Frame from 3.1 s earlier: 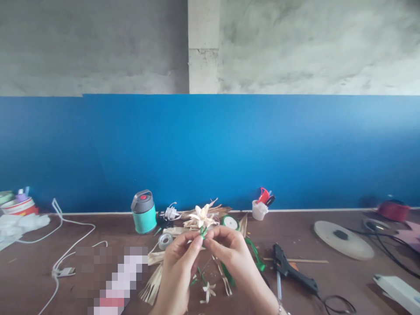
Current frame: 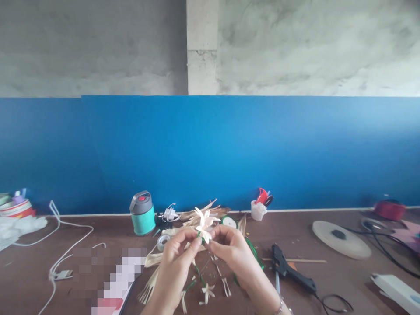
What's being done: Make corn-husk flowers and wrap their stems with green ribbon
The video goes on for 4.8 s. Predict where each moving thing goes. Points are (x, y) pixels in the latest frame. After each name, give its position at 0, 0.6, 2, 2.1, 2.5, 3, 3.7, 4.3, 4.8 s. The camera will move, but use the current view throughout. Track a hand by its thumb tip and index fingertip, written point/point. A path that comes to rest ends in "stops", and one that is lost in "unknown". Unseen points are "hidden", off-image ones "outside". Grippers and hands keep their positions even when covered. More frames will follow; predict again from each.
corn-husk flower with stem: (203, 225) (197, 221) (196, 219) (195, 219) (196, 219) (197, 218) (203, 217) stops
left hand: (203, 236)/(202, 242) (203, 238)/(202, 242) (204, 232)/(202, 240) (205, 234)/(199, 244) (199, 231)/(198, 239) (197, 231)/(198, 229) (198, 231)/(200, 226) (199, 238)/(202, 235) (195, 239)/(201, 239)
right hand: (202, 244)/(210, 243) (203, 240)/(210, 245) (196, 237)/(201, 237) (195, 240)/(199, 240) (196, 237)/(202, 238) (196, 236)/(198, 243) (202, 232)/(206, 241) stops

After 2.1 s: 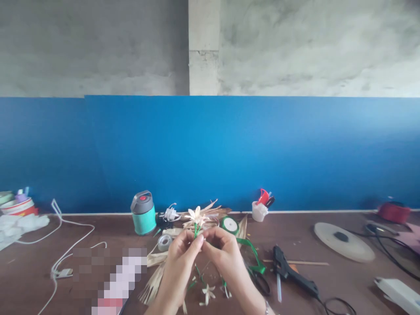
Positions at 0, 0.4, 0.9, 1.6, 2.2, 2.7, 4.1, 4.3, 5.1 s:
corn-husk flower with stem: (196, 220) (197, 219) (198, 219) (204, 217) (203, 217) (203, 218) (198, 229) (199, 229) (203, 229)
green satin ribbon: (254, 257) (254, 257) (254, 258) (254, 257) (254, 256) (252, 252) (253, 255) (226, 256) (209, 254)
left hand: (206, 234)/(200, 244) (200, 232)/(199, 240) (198, 231)/(199, 230) (199, 231)/(200, 227) (200, 238)/(203, 235) (196, 239)/(202, 239) (201, 243)/(204, 242) (203, 244)/(206, 242) (205, 242)/(207, 256)
right hand: (195, 240)/(200, 240) (197, 238)/(202, 239) (197, 237)/(199, 244) (203, 233)/(207, 241) (203, 233)/(205, 241) (201, 235)/(205, 239) (206, 251)/(209, 256) (210, 251)/(209, 256) (206, 251)/(214, 247)

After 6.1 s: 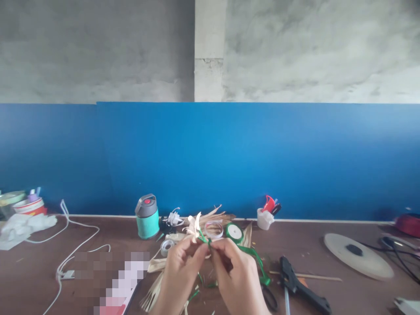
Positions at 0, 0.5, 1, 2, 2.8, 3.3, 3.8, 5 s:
corn-husk flower with stem: (196, 229) (193, 231) (196, 230) (190, 229) (193, 231) (194, 231) (191, 241) (185, 242)
left hand: (210, 243)/(214, 243) (206, 244)/(205, 249) (207, 245)/(205, 254) (208, 242)/(203, 253) (206, 244)/(207, 255) (209, 248)/(207, 259) (203, 258)/(202, 264) (200, 266)/(199, 270)
right hand: (216, 250)/(211, 255) (212, 255)/(209, 252) (214, 248)/(214, 260) (211, 251)/(213, 259) (208, 246)/(211, 261) (208, 255)/(210, 262) unknown

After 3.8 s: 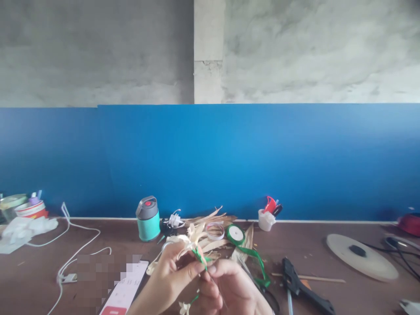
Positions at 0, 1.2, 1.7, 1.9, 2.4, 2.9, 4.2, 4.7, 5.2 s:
corn-husk flower with stem: (192, 242) (186, 243) (190, 237) (191, 235) (193, 233) (191, 232) (177, 220) (171, 217) (187, 223)
green satin ribbon: (257, 261) (255, 263) (256, 262) (254, 261) (257, 263) (259, 266) (212, 272) (213, 287) (206, 276)
black-handled scissors: (267, 297) (267, 297) (267, 297) (267, 297) (267, 297) (267, 297) hidden (268, 303) (272, 304)
left hand: (204, 259)/(203, 265) (201, 267)/(200, 271) (209, 255)/(205, 261) (206, 252)/(210, 260) (209, 253)/(208, 260) (211, 252)/(208, 258) (187, 236)/(183, 250) (184, 229)/(178, 244) (198, 239)/(191, 253)

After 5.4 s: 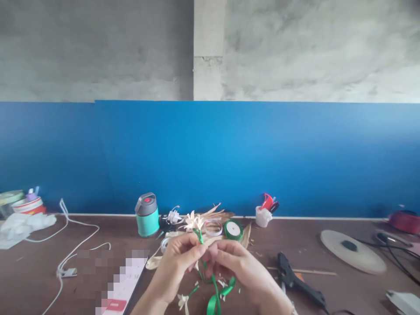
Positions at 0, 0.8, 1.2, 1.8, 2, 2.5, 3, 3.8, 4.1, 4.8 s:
corn-husk flower with stem: (195, 226) (192, 233) (188, 232) (188, 232) (188, 230) (186, 231) (199, 235) (213, 245) (214, 245) (213, 242)
green satin ribbon: (215, 293) (212, 285) (210, 278) (207, 270) (206, 273) (205, 264) (209, 289) (214, 303) (215, 303) (207, 299)
left hand: (205, 243)/(199, 258) (205, 248)/(200, 257) (205, 245)/(202, 256) (206, 244)/(200, 255) (205, 244)/(203, 254) (203, 242)/(200, 257) (212, 262)/(203, 266) (222, 278)/(214, 283) (220, 280)/(211, 286) (215, 271)/(210, 283)
right hand: (207, 244)/(205, 260) (208, 256)/(216, 266) (210, 253)/(214, 265) (216, 254)/(215, 264) (216, 252)/(214, 262) (214, 253)/(209, 260) (212, 246)/(204, 249) (220, 269)/(215, 274) (220, 269)/(214, 276) (216, 261)/(217, 270)

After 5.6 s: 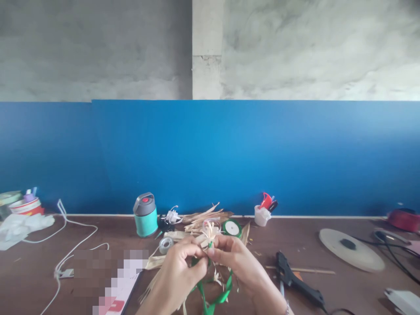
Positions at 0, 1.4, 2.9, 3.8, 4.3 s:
corn-husk flower with stem: (209, 236) (212, 246) (215, 256) (212, 248) (196, 232)
green satin ribbon: (207, 301) (218, 293) (206, 301) (211, 302) (207, 294)
left hand: (205, 258)/(206, 274) (210, 271)/(210, 275) unknown
right hand: (206, 251)/(208, 255) (211, 267)/(222, 269) (215, 279)/(222, 280) (209, 268)/(220, 271) (208, 259)/(213, 266)

